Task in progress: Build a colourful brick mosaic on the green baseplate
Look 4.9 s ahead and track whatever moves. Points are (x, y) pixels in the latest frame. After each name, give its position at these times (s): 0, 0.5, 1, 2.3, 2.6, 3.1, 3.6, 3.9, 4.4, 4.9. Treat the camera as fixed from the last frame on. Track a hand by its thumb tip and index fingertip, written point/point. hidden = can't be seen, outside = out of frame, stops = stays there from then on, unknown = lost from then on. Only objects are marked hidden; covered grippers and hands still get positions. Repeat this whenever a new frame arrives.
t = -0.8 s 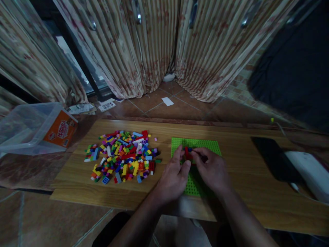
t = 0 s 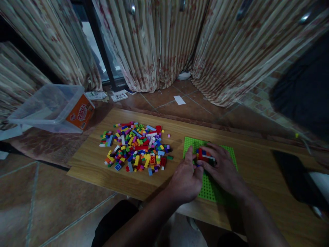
left hand: (202, 167)/(193, 148) (204, 169)/(192, 147) (205, 172)/(193, 148) (198, 171)/(197, 150) (185, 156)/(185, 144) (149, 144)/(156, 141) (156, 145)/(157, 143) (155, 145)/(157, 143) (156, 143)/(157, 145) (158, 137)/(160, 139)
right hand: (199, 160)/(200, 149) (198, 160)/(199, 150) (197, 160)/(199, 150) (223, 148)/(217, 146) (219, 149)/(214, 147) (215, 150)/(211, 149) (213, 150)/(209, 149) (213, 150)/(209, 150) (213, 150)/(208, 150) (218, 148)/(212, 146)

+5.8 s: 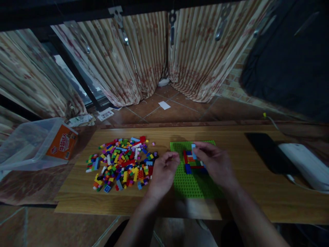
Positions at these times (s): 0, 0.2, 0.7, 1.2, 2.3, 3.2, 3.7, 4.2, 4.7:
long light blue brick: (194, 151) (196, 153) (192, 155) (187, 156) (187, 154) (188, 157) stops
left hand: (180, 158)/(180, 156) (181, 160)/(179, 152) (187, 164)/(181, 149) (189, 169)/(183, 152) (189, 176)/(190, 158) (140, 154)/(142, 151) (136, 156)/(134, 155) (138, 156)/(137, 156) (138, 156)/(139, 154)
right hand: (193, 150)/(192, 145) (196, 150)/(194, 147) (189, 151)/(184, 151) (190, 152)/(185, 151) (190, 151)/(186, 152) (196, 152)/(195, 153) stops

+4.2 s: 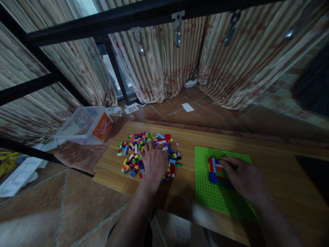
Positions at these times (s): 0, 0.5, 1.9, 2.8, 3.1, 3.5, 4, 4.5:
long white brick: hidden hidden (240, 159) (219, 159) (221, 160) stops
left hand: (163, 151)/(161, 151) (163, 151)/(163, 149) (209, 165)/(208, 152) (213, 169)/(211, 154) (212, 171)/(210, 154) (212, 171)/(210, 154) (213, 170)/(212, 153) (220, 172)/(218, 158)
right hand: (222, 161)/(219, 162) (222, 161)/(219, 162) (252, 161)/(248, 162) (230, 162)/(226, 162) (230, 162)/(228, 164) (234, 162)/(230, 162) (231, 160)/(227, 160) (229, 161)/(225, 161)

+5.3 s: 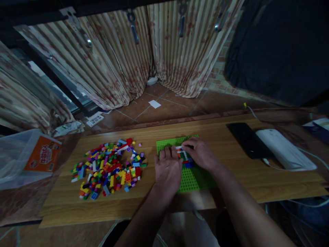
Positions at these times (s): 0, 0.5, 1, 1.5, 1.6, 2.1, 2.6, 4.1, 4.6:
small light blue brick: hidden hidden hidden hidden hidden (134, 168) (176, 152) (176, 136) (187, 138)
left hand: (179, 159)/(174, 148) (179, 162)/(173, 146) (166, 158)/(161, 143) (157, 158)/(157, 148) (152, 157)/(154, 148) (132, 173)/(135, 168) (120, 165)/(128, 161) (145, 161)/(151, 158) (168, 166)/(174, 161)
right hand: (183, 147)/(181, 149) (183, 146)/(180, 148) (177, 146)/(175, 149) (175, 150)/(176, 152) (174, 150)/(176, 152) (173, 146)/(175, 146) (165, 150)/(164, 150) (178, 136)/(178, 131) (189, 138)/(188, 137)

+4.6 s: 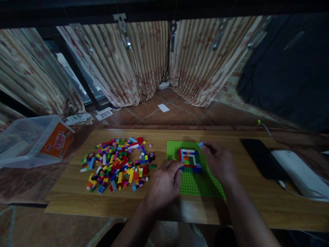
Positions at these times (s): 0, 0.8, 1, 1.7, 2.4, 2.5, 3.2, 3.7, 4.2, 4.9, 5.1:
small light blue brick: (200, 145) (196, 147) (193, 148) (185, 153) stops
left hand: (180, 171)/(186, 166) (179, 171)/(184, 167) (178, 171)/(183, 167) (179, 174)/(183, 166) (179, 175)/(183, 167) (179, 175)/(183, 167) (179, 177)/(183, 170) (179, 177)/(183, 169) (179, 177)/(184, 169) (180, 177)/(183, 169) (169, 168)/(174, 161)
right hand: (203, 146)/(201, 144) (199, 147)/(195, 146) (197, 148)/(194, 147) (190, 152)/(184, 151) (188, 150)/(185, 152) (188, 151)/(185, 152) (187, 154)/(187, 153) (186, 152)/(185, 153) (185, 150)/(186, 148) (186, 150)/(185, 150) (191, 146)/(191, 148)

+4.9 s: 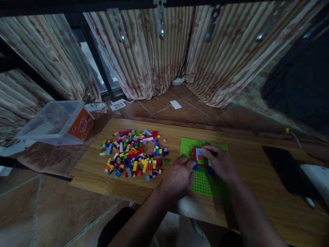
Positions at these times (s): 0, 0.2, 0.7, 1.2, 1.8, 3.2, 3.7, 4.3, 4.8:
small yellow brick: hidden hidden hidden (180, 153) (190, 161) (209, 152) (206, 153) stops
small dark green brick: hidden hidden (158, 152) (177, 154) (188, 158) (182, 155) stops
left hand: (194, 175)/(198, 168) (184, 164)/(190, 158) (156, 154)/(161, 149) (177, 157)/(181, 154) (194, 160)/(190, 159) (185, 158)/(187, 155) stops
right hand: (202, 149)/(201, 149) (209, 146)/(207, 148) (208, 148)/(206, 149) (193, 150)/(192, 148) (190, 159)/(189, 158) (210, 152)/(208, 153) (205, 153)/(205, 154) stops

